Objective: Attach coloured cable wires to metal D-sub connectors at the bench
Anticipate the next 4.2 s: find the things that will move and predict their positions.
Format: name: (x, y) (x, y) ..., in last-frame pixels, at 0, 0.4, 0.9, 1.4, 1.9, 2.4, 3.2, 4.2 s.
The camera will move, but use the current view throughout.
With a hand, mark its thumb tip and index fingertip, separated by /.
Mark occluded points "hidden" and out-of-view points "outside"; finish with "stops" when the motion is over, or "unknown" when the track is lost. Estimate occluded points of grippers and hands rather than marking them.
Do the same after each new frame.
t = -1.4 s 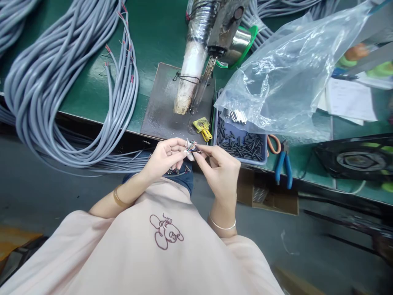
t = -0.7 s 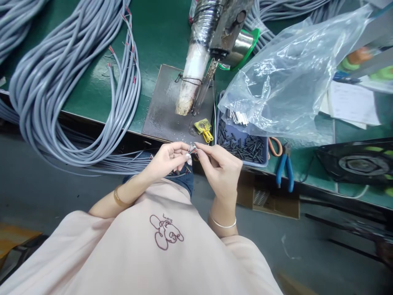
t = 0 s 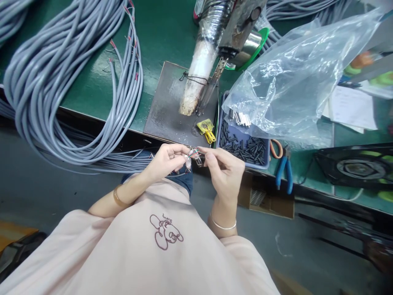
metal D-sub connector: (195, 153) (194, 152) (193, 147) (193, 148) (195, 145) (193, 134) (193, 126) (193, 129)
grey cable with coloured wires: (185, 156) (185, 155) (183, 148) (185, 151) (184, 147) (183, 136) (182, 129) (183, 132)
left hand: (190, 162)/(193, 161) (191, 160)/(192, 159) (193, 149)/(185, 149) (198, 156)/(186, 154) (196, 151)/(182, 150) (194, 139)/(180, 140) (193, 132)/(181, 133) (193, 136)/(181, 135)
right hand: (207, 150)/(196, 152) (200, 152)/(194, 151) (200, 157)/(196, 158) (198, 154)/(194, 155) (205, 154)/(205, 155) (198, 145)/(198, 152) (197, 137)/(198, 143) (196, 140)/(197, 147)

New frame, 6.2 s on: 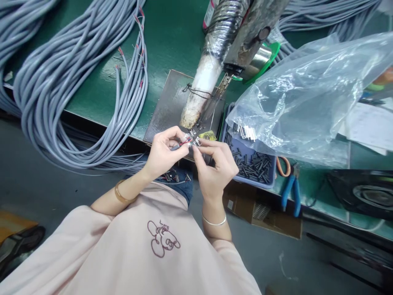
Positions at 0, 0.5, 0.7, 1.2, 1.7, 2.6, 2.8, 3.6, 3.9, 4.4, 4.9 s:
metal D-sub connector: (194, 138) (194, 143) (193, 146) (195, 157) (188, 154) (191, 139) (192, 138) (190, 140) (190, 142) (191, 140) (193, 137)
grey cable with coloured wires: (183, 143) (183, 146) (182, 149) (184, 160) (178, 154) (182, 143) (182, 141) (182, 146) (181, 146) (182, 143) (183, 142)
left hand: (189, 147)/(183, 146) (189, 151)/(182, 149) (190, 152)/(182, 151) (197, 167)/(185, 161) (190, 160)/(177, 157) (194, 145)/(183, 146) (192, 144)/(184, 145) (192, 150)/(183, 150) (191, 150)/(181, 148) (191, 147)/(181, 146) (191, 144)/(183, 144)
right hand: (196, 146)/(196, 152) (195, 152)/(194, 158) (195, 154)/(194, 161) (201, 161)/(198, 156) (229, 174)/(235, 168) (195, 151)/(194, 156) (196, 148)/(194, 153) (194, 151)/(194, 157) (196, 151)/(193, 157) (195, 150)/(193, 156) (195, 147)/(194, 152)

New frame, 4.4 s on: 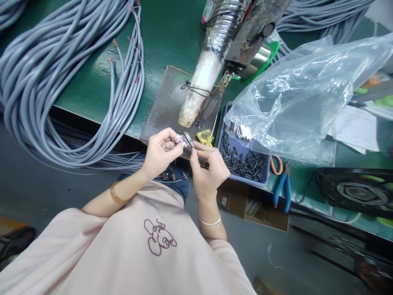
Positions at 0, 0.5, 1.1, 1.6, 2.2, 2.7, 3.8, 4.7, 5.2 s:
metal D-sub connector: (189, 139) (191, 136) (189, 136) (190, 137) (188, 173) (166, 159) (192, 138) (191, 149) (197, 163)
grey cable with coloured wires: (179, 143) (181, 141) (180, 141) (179, 142) (177, 172) (153, 162) (180, 141) (179, 149) (177, 169)
left hand: (188, 146)/(179, 145) (189, 143)/(181, 143) (189, 143)/(179, 143) (188, 146)/(180, 143) (183, 177)/(179, 178) (161, 165)/(159, 165) (186, 145)/(181, 144) (190, 156)/(179, 153) (183, 177)/(182, 167)
right hand: (193, 150)/(191, 155) (193, 147)/(192, 151) (192, 147)/(191, 152) (193, 149)/(192, 155) (199, 142)/(207, 155) (196, 150)/(204, 166) (195, 150)/(195, 157) (199, 166)/(200, 169) (199, 157)/(203, 166)

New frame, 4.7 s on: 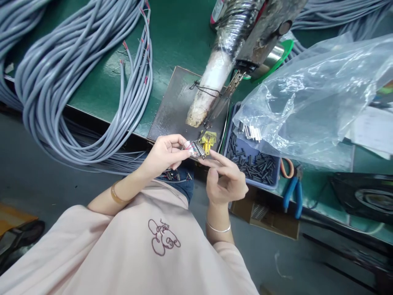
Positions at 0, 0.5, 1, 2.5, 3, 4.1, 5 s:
metal D-sub connector: (198, 149) (204, 163) (197, 158) (199, 137) (197, 142) (196, 138) (197, 141)
grey cable with coloured wires: (186, 148) (184, 168) (184, 164) (188, 141) (186, 146) (185, 143) (186, 147)
left hand: (197, 156)/(187, 152) (190, 177)/(189, 166) (190, 168)/(186, 168) (195, 145)/(188, 144) (194, 148)/(185, 147) (190, 146)/(187, 146) (190, 149)/(187, 149)
right hand: (206, 166)/(207, 169) (207, 157)/(211, 167) (212, 158)/(213, 162) (201, 150)/(200, 156) (200, 152)/(198, 157) (200, 150)/(198, 153) (202, 152)/(199, 157)

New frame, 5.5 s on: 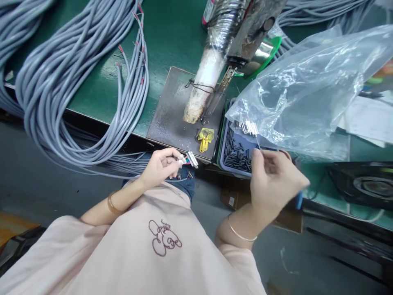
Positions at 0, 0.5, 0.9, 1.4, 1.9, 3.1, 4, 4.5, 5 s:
metal D-sub connector: (192, 159) (204, 163) (200, 159) (200, 160) (199, 157) (194, 152) (193, 138) (197, 132) (195, 133)
grey cable with coloured wires: (179, 161) (190, 159) (189, 155) (189, 161) (189, 160) (184, 158) (185, 145) (187, 139) (187, 139)
left hand: (187, 164)/(183, 164) (202, 165)/(194, 165) (196, 160)/(191, 161) (192, 162)/(194, 166) (196, 166)/(194, 158) (194, 161)/(186, 157) (192, 148)/(185, 148) (194, 140)/(188, 141) (196, 142)/(189, 142)
right hand: (255, 148)/(250, 157) (254, 140)/(256, 148) (258, 144)/(254, 147) (207, 156)/(205, 161) (197, 158)/(204, 153) (200, 156)/(203, 163) (199, 152)/(202, 158) (201, 142)/(206, 149) (199, 142)/(202, 149)

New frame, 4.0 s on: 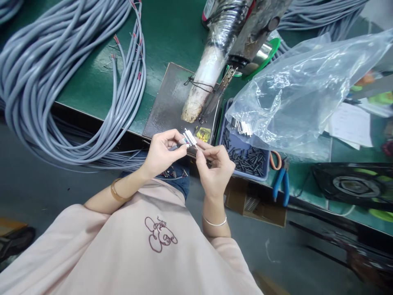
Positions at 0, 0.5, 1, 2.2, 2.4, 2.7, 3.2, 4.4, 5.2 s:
metal D-sub connector: (190, 138) (194, 132) (192, 132) (193, 136) (194, 140) (190, 150) (185, 162) (186, 158) hidden
grey cable with coloured wires: (182, 144) (185, 138) (184, 138) (183, 145) (183, 148) (179, 155) (175, 157) (176, 153) hidden
left hand: (189, 147)/(182, 147) (191, 140)/(185, 140) (193, 142)/(186, 141) (191, 145)/(185, 149) (188, 150)/(189, 151) (184, 156)/(187, 158) (184, 162)/(179, 162) (190, 158)/(181, 155) (134, 123)/(135, 118)
right hand: (196, 151)/(199, 158) (198, 142)/(202, 149) (196, 141)/(199, 149) (199, 144)/(197, 152) (200, 148)/(198, 155) (198, 151)/(199, 157) (255, 185)/(241, 167) (191, 154)/(194, 159) (244, 185)/(237, 185)

